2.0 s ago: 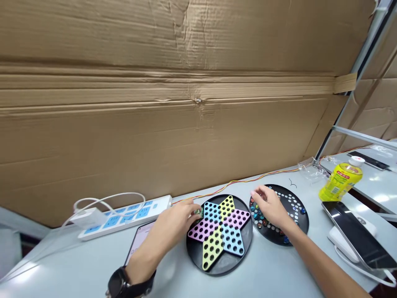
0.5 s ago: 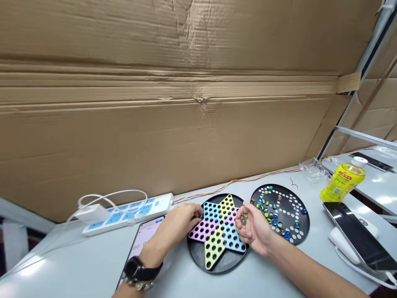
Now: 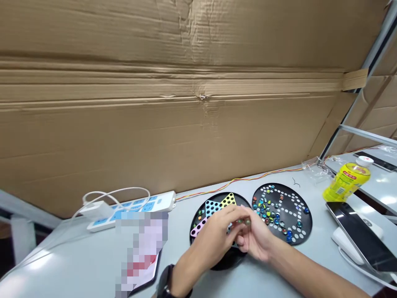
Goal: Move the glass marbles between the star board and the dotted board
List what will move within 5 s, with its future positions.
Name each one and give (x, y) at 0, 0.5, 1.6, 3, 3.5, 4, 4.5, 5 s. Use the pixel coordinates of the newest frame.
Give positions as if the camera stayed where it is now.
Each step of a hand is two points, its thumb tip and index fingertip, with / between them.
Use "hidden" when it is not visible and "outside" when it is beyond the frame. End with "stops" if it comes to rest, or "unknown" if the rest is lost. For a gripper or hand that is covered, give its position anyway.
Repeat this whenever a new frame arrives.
left hand: (242, 223)/(252, 219) (192, 220)/(200, 215) (196, 217)/(198, 218) (190, 229)/(194, 229) (193, 221)/(194, 221) (244, 232)/(252, 227) (222, 209)/(223, 206) (215, 209)/(216, 207)
right hand: (238, 205)/(234, 218) (241, 201)/(241, 211) (240, 206)/(241, 214) (237, 205)/(242, 217) (241, 203)/(243, 217) (233, 211)/(238, 226) (262, 185)/(269, 195) (269, 193)/(270, 197)

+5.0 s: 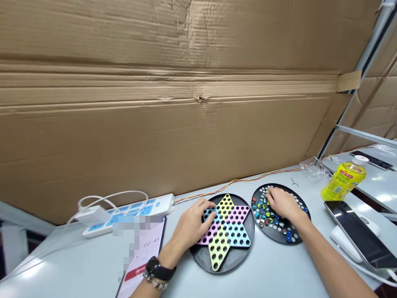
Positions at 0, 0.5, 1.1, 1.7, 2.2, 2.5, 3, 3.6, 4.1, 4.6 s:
left hand: (214, 211)/(216, 208) (224, 220)/(223, 201) (225, 223)/(224, 201) (237, 254)/(237, 211) (253, 270)/(261, 267) (265, 280)/(264, 276) stops
right hand: (268, 193)/(269, 197) (242, 213)/(239, 199) (229, 252)/(224, 218) (249, 206)/(245, 198) (278, 191)/(273, 188) (273, 197)/(267, 192) (271, 201)/(268, 201) (279, 179)/(276, 180) (272, 191)/(273, 196) (268, 200)/(267, 201)

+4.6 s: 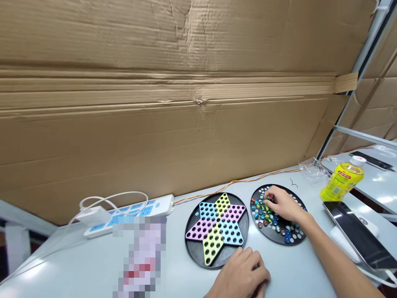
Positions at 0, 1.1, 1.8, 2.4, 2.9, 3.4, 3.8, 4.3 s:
handful of green glass marbles: hidden (267, 203) (274, 194) hidden hidden (274, 197) hidden hidden
right hand: (267, 201)/(266, 201) (262, 204)/(264, 207) (268, 185)/(273, 193) (267, 215)/(274, 219) (262, 210)/(270, 216) (266, 186)/(273, 197) (269, 213)/(273, 221) (265, 219)/(266, 224)

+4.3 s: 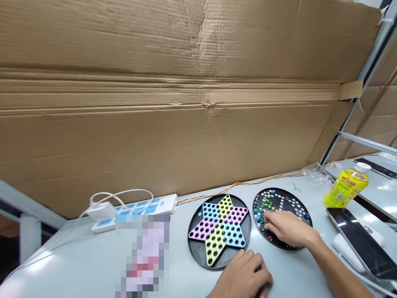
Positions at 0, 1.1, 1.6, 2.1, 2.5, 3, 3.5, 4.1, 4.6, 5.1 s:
right hand: (267, 222)/(268, 227) (260, 206)/(261, 208) (268, 186)/(272, 194) unknown

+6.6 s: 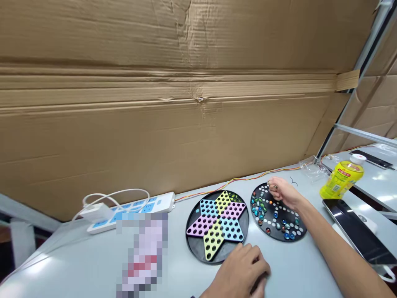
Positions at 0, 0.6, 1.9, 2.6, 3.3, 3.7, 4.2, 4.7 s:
handful of blue glass marbles: (273, 187) hidden (269, 187) (274, 185) (279, 183) (279, 182) (280, 180) (280, 179)
left hand: (259, 279)/(266, 276) (260, 280)/(266, 276) (259, 281)/(266, 277) (258, 279)/(266, 276) (258, 279)/(266, 276) (258, 280)/(266, 276) (257, 278)/(265, 273) (270, 269)/(278, 264)
right hand: (267, 183)/(272, 186) (260, 195)/(267, 201) (267, 183)/(269, 188) (271, 219)/(284, 213) (274, 177)/(276, 184) (273, 203)/(287, 208) (272, 213)/(286, 219) (279, 170)/(280, 176)

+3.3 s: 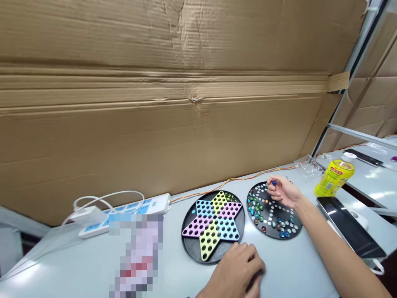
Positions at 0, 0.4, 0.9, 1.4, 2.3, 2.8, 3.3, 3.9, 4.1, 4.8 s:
handful of blue glass marbles: (274, 183) (275, 182) (275, 180) (276, 178) (271, 190) (267, 198) (270, 196) (275, 194) (276, 193) (255, 207)
left hand: (254, 278)/(262, 275) (254, 279)/(262, 275) (253, 277)/(261, 272) (266, 268)/(273, 262) (271, 217)/(276, 217) (258, 201)/(267, 194) (250, 197)/(254, 193) (251, 198)/(254, 198) (246, 194)/(249, 194) (221, 187)/(223, 188)
right hand: (270, 177)/(272, 183) (269, 202)/(282, 207) (268, 213)/(281, 218) (274, 169)/(276, 175) (272, 175)/(266, 183) (258, 183)/(261, 190) (295, 194)/(298, 200) (288, 193)/(292, 198) (271, 184)/(273, 195) (241, 218)/(241, 220)

